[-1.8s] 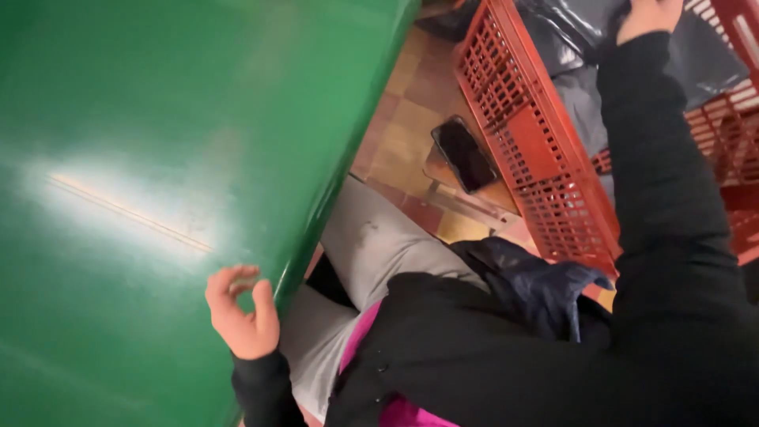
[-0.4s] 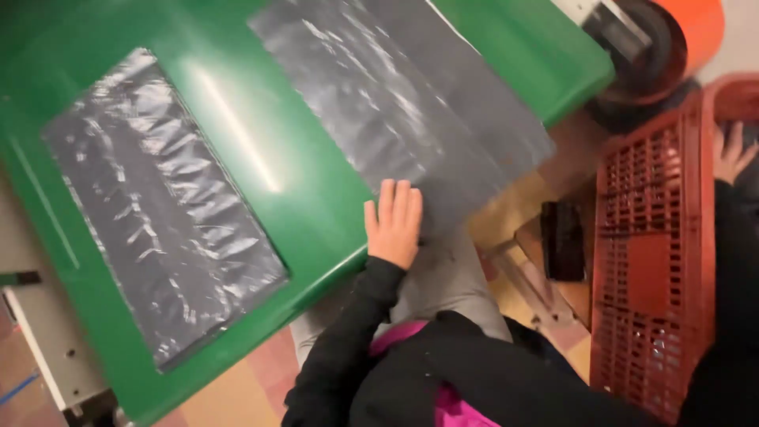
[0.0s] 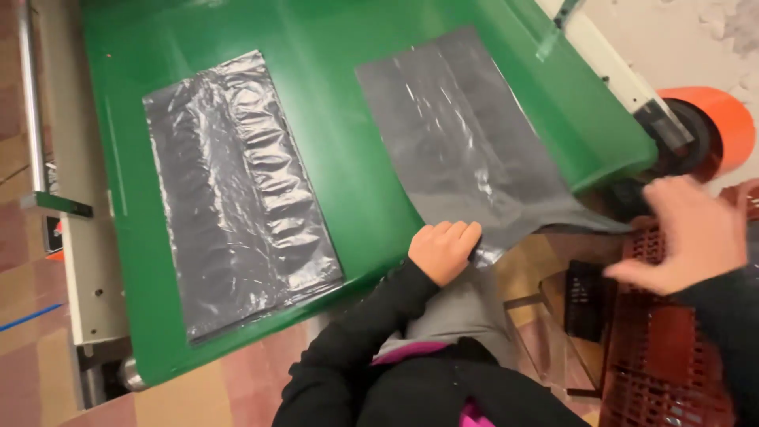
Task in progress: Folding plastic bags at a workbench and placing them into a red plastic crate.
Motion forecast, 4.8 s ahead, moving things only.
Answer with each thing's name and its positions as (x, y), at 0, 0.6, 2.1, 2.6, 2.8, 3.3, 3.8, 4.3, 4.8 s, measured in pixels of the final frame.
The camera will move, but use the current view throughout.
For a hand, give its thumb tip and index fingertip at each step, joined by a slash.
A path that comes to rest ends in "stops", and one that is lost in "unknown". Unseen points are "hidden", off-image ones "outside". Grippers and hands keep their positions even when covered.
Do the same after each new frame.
dark gray plastic bag: (463, 148) (439, 170) (425, 173) (428, 171) (458, 172) (483, 185) (502, 171) (514, 170) (508, 169)
crinkled dark gray plastic bag: (240, 196) (240, 196) (240, 196) (240, 196) (240, 196) (240, 196) (240, 196) (277, 185) (275, 169)
left hand: (465, 243)/(470, 236) (365, 131)/(360, 140) (361, 160)/(369, 157) (414, 209)/(413, 199) (440, 221)/(433, 220) (465, 157)/(453, 165) (463, 163)/(450, 156) (348, 280)/(318, 252) (331, 264)/(319, 259)
right hand: (644, 234)/(673, 185) (506, 101)/(503, 92) (495, 159)/(489, 156) (499, 175)/(490, 165) (467, 213)/(454, 192) (515, 193)/(512, 184) (461, 181)/(462, 148) (433, 221)/(430, 178) (346, 247)/(324, 207)

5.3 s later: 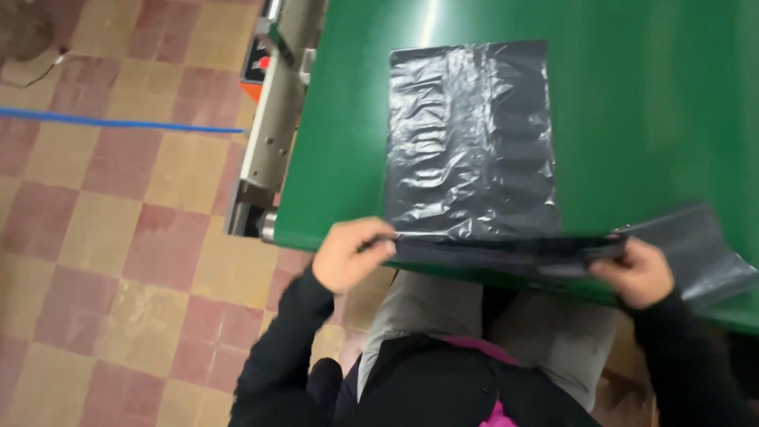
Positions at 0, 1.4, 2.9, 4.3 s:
dark gray plastic bag: (694, 255) (694, 255) (694, 255) outside
crinkled dark gray plastic bag: (472, 166) (463, 128) (640, 216) outside
left hand: (391, 243)/(392, 232) (359, 85)/(404, 96) (625, 196)/(617, 185) (641, 301)/(648, 290)
right hand: (592, 261)/(600, 252) (523, 139)/(520, 134) (663, 233)/(718, 230) outside

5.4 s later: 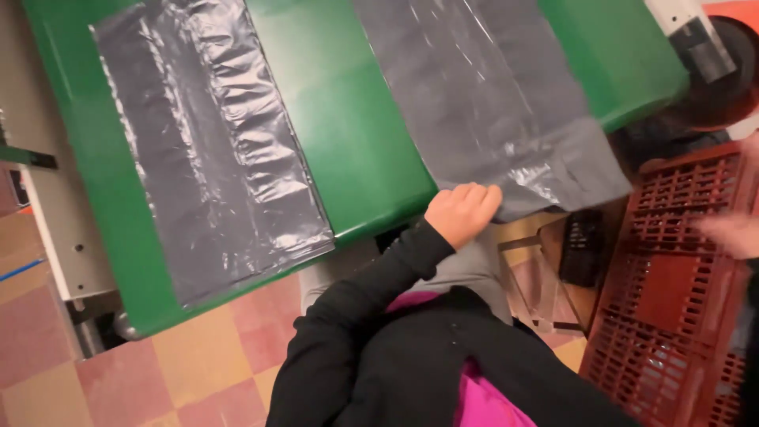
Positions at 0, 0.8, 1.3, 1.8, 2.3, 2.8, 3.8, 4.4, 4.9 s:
dark gray plastic bag: (486, 95) (440, 112) (436, 113) (442, 144) (445, 143) (489, 147) (495, 132) stops
crinkled dark gray plastic bag: (211, 142) (211, 142) (211, 142) (211, 142) (211, 142) (211, 142) (265, 160) (287, 174) (311, 136)
left hand: (482, 206)/(489, 194) (353, 67)/(343, 60) (373, 68)/(346, 48) (324, 118)/(379, 113) (407, 205)/(394, 176) (452, 107)/(456, 147) (314, 290)/(279, 246) (229, 345)/(223, 330) (168, 127)/(158, 124)

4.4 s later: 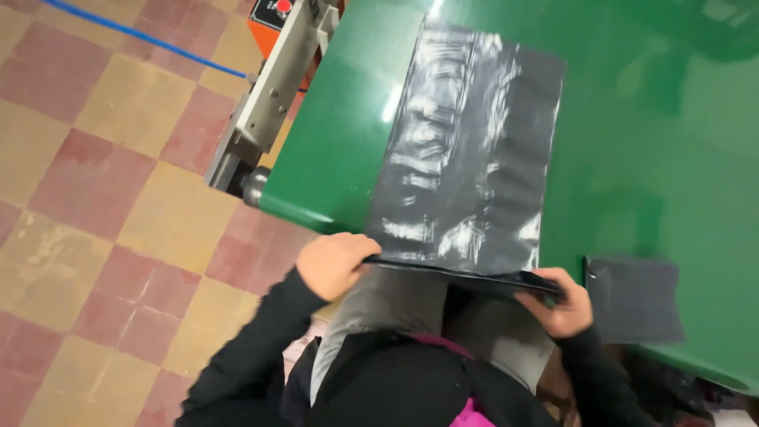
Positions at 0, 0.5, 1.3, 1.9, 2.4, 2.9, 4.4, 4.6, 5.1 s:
dark gray plastic bag: (634, 300) (634, 300) (634, 300) (634, 300) (634, 300) (634, 300) hidden outside outside
crinkled dark gray plastic bag: (468, 160) (478, 136) (476, 150) (488, 150) (509, 177) (574, 221) hidden outside outside
left hand: (371, 266)/(379, 250) (442, 48)/(436, 38) (403, 67)/(441, 88) (426, 182)/(431, 163) (504, 150)/(493, 177) (594, 221)/(593, 210) (678, 358)/(703, 351) (608, 314)/(615, 300) (599, 330)/(605, 321)
right hand: (521, 293)/(533, 271) (555, 94)/(576, 67) (555, 106)/(558, 102) (534, 205)/(535, 190) (519, 223)/(515, 216) (596, 253)/(617, 244) unknown

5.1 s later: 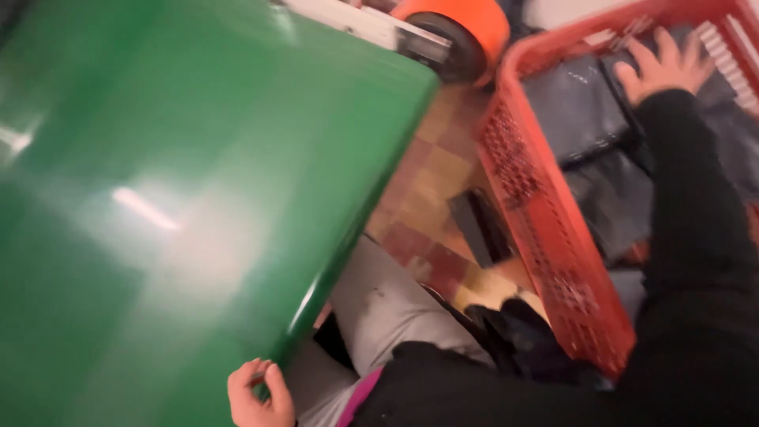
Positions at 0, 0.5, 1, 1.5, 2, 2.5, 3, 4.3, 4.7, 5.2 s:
dark gray plastic bag: hidden (71, 161) (71, 161) (192, 311) (246, 232) (256, 240) (243, 285) (281, 269) (268, 268) (272, 289)
left hand: (271, 362)/(258, 358) (292, 377)/(261, 362) (282, 366)/(234, 334) outside (116, 271)/(115, 283) (124, 272)/(104, 272) (103, 329)/(166, 288) (211, 300)/(222, 310) (222, 302)/(216, 308) outside
right hand: (622, 71)/(636, 42) (422, 165)/(406, 151) (375, 289)/(374, 279) (364, 296)/(356, 272) (226, 178)/(236, 155) (231, 178)/(219, 148) (229, 238)/(222, 240) (303, 293)/(296, 283) (238, 320)/(236, 309) (221, 373)/(200, 340)

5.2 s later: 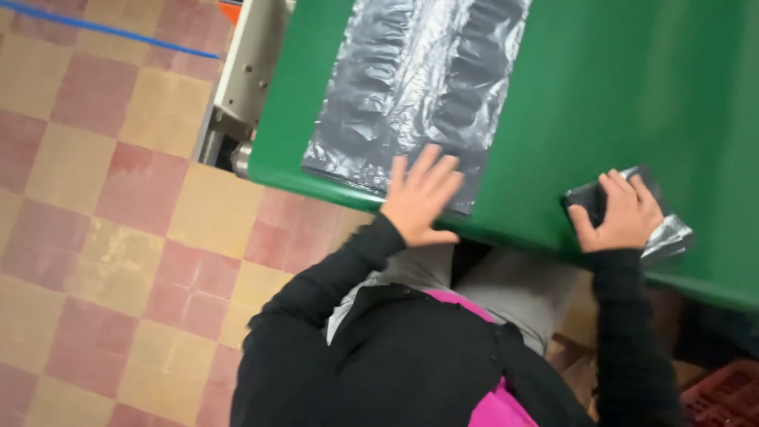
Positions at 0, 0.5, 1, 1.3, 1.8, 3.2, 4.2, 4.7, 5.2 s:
dark gray plastic bag: (629, 216) (643, 206) (643, 206) (643, 206) (643, 206) (643, 206) (655, 199) (603, 198) hidden
crinkled dark gray plastic bag: (417, 83) (403, 57) (422, 86) (460, 78) (466, 70) (501, 118) (692, 194) (644, 206) hidden
left hand: (459, 238)/(462, 177) (424, 179)/(416, 162) (344, 206)/(345, 186) (369, 72)/(366, 67) outside (462, 129)/(455, 138) (672, 152)/(653, 126) (638, 181)/(635, 165) (677, 282)/(714, 266)
right hand: (564, 208)/(598, 178) (458, 192)/(483, 131) (476, 210)/(468, 199) (549, 132)/(553, 101) (528, 7)/outside (459, 171)/(453, 150) (714, 201)/outside (660, 213)/(739, 199) unknown

